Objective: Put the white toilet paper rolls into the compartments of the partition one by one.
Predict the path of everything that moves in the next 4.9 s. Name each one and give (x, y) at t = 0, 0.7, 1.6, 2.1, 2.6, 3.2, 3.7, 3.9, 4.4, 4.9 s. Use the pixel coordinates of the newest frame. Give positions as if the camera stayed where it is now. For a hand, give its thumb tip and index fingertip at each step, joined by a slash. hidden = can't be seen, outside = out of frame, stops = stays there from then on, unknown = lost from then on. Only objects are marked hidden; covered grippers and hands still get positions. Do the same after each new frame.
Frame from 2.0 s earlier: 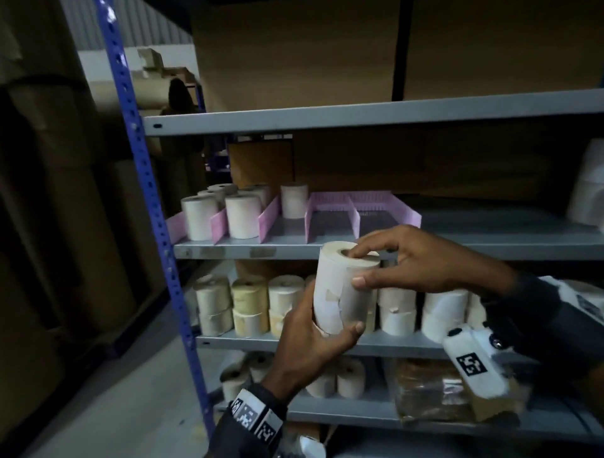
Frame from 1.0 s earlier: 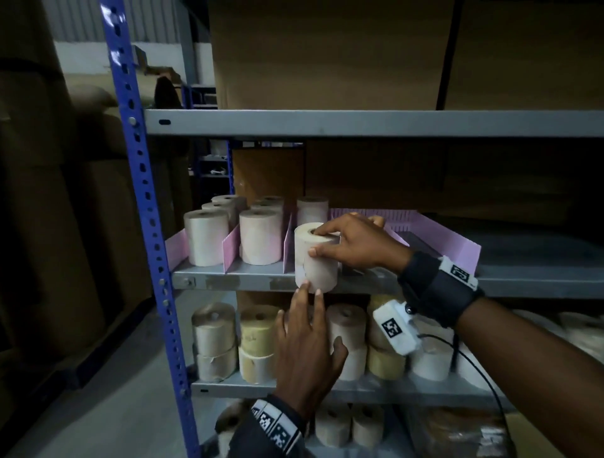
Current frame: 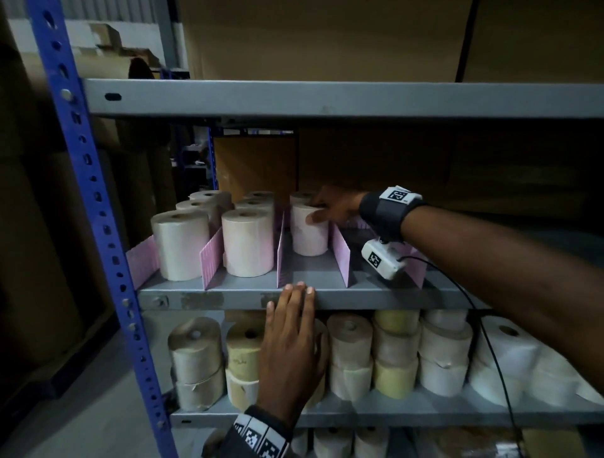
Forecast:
left hand: (321, 349)/(307, 300) (325, 348)/(309, 289) outside outside outside outside outside outside outside outside
right hand: (308, 220)/(321, 219) (314, 218)/(316, 202) outside outside outside outside outside outside outside outside

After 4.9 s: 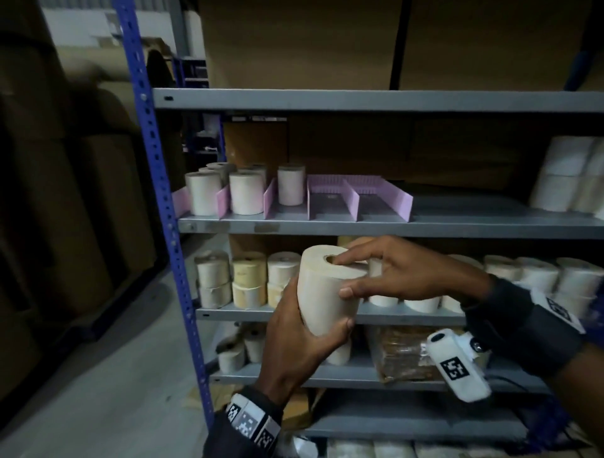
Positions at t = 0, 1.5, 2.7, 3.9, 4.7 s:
white toilet paper roll: (330, 290) (287, 198) stops
left hand: (348, 317)/(312, 268) (296, 256)/(286, 226) (281, 259)/(276, 227) (541, 252)/(546, 232) (564, 173)/(559, 164)
right hand: (343, 289)/(325, 258) (283, 187)/(283, 181) (304, 199)/(305, 188) (594, 254)/(592, 245) (583, 154)/(594, 143)

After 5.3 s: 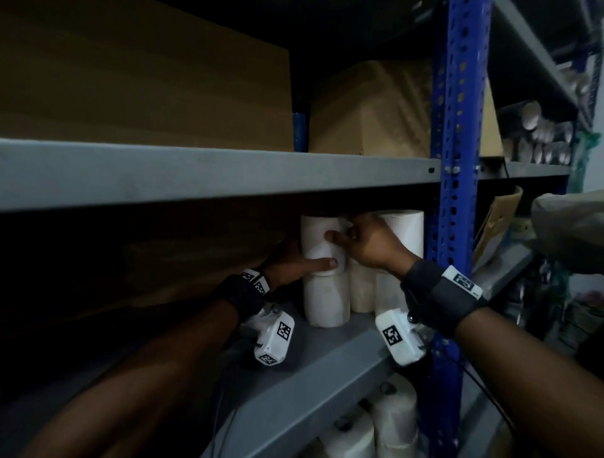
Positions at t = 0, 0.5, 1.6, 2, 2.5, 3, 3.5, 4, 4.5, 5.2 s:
white toilet paper roll: (323, 246) (352, 311) hidden hidden hidden hidden outside outside outside outside
left hand: (334, 261)/(323, 232) (353, 335)/(346, 297) unknown
right hand: (328, 234)/(331, 218) (356, 286)/(339, 254) unknown

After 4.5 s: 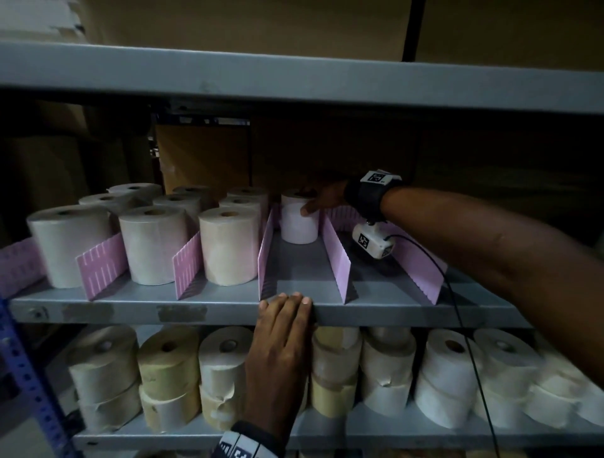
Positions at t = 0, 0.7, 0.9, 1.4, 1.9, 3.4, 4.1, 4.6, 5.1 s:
white toilet paper roll: outside outside outside outside outside outside outside outside (332, 381)
left hand: (303, 326)/(302, 304) (326, 374)/(314, 321) (379, 457)/(363, 390) outside outside outside outside outside/(388, 455) (327, 444)/(278, 367)
right hand: (303, 213)/(299, 191) (359, 228)/(349, 221) (448, 302)/(429, 274) outside outside outside outside outside (343, 405)/(318, 317)

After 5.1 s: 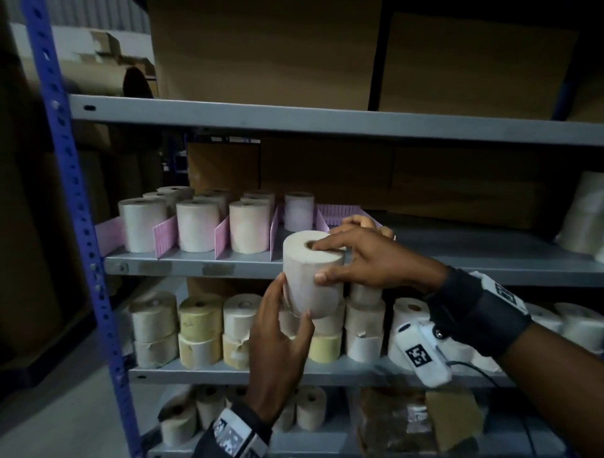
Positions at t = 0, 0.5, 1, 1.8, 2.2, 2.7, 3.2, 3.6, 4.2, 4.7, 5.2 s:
white toilet paper roll: (312, 274) (301, 240) (296, 227) (297, 221) (296, 215) stops
left hand: (310, 312)/(284, 274) (320, 313)/(303, 270) (309, 311)/(296, 270) (319, 309)/(297, 268) (315, 300)/(296, 256) (368, 320)/(356, 280) (564, 295)/(559, 278) outside outside outside outside
right hand: (316, 277)/(306, 244) (303, 233)/(299, 218) (294, 221)/(296, 212) (300, 215)/(299, 210) (315, 207)/(314, 193) (446, 288)/(440, 272) outside outside outside outside outside

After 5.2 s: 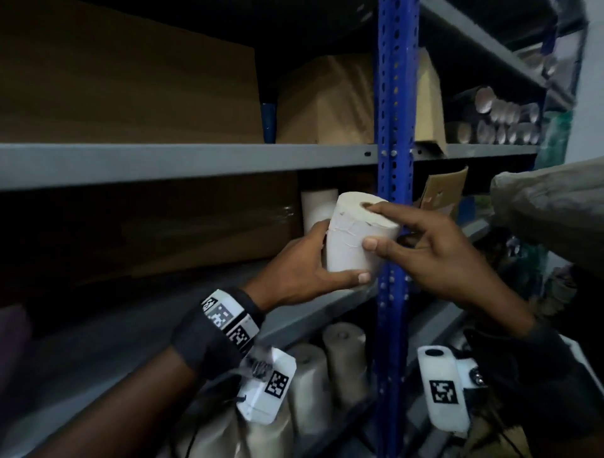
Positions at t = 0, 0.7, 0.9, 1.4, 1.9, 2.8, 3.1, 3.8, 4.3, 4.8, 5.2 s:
white toilet paper roll: (359, 236) hidden hidden hidden hidden outside outside outside outside outside hidden

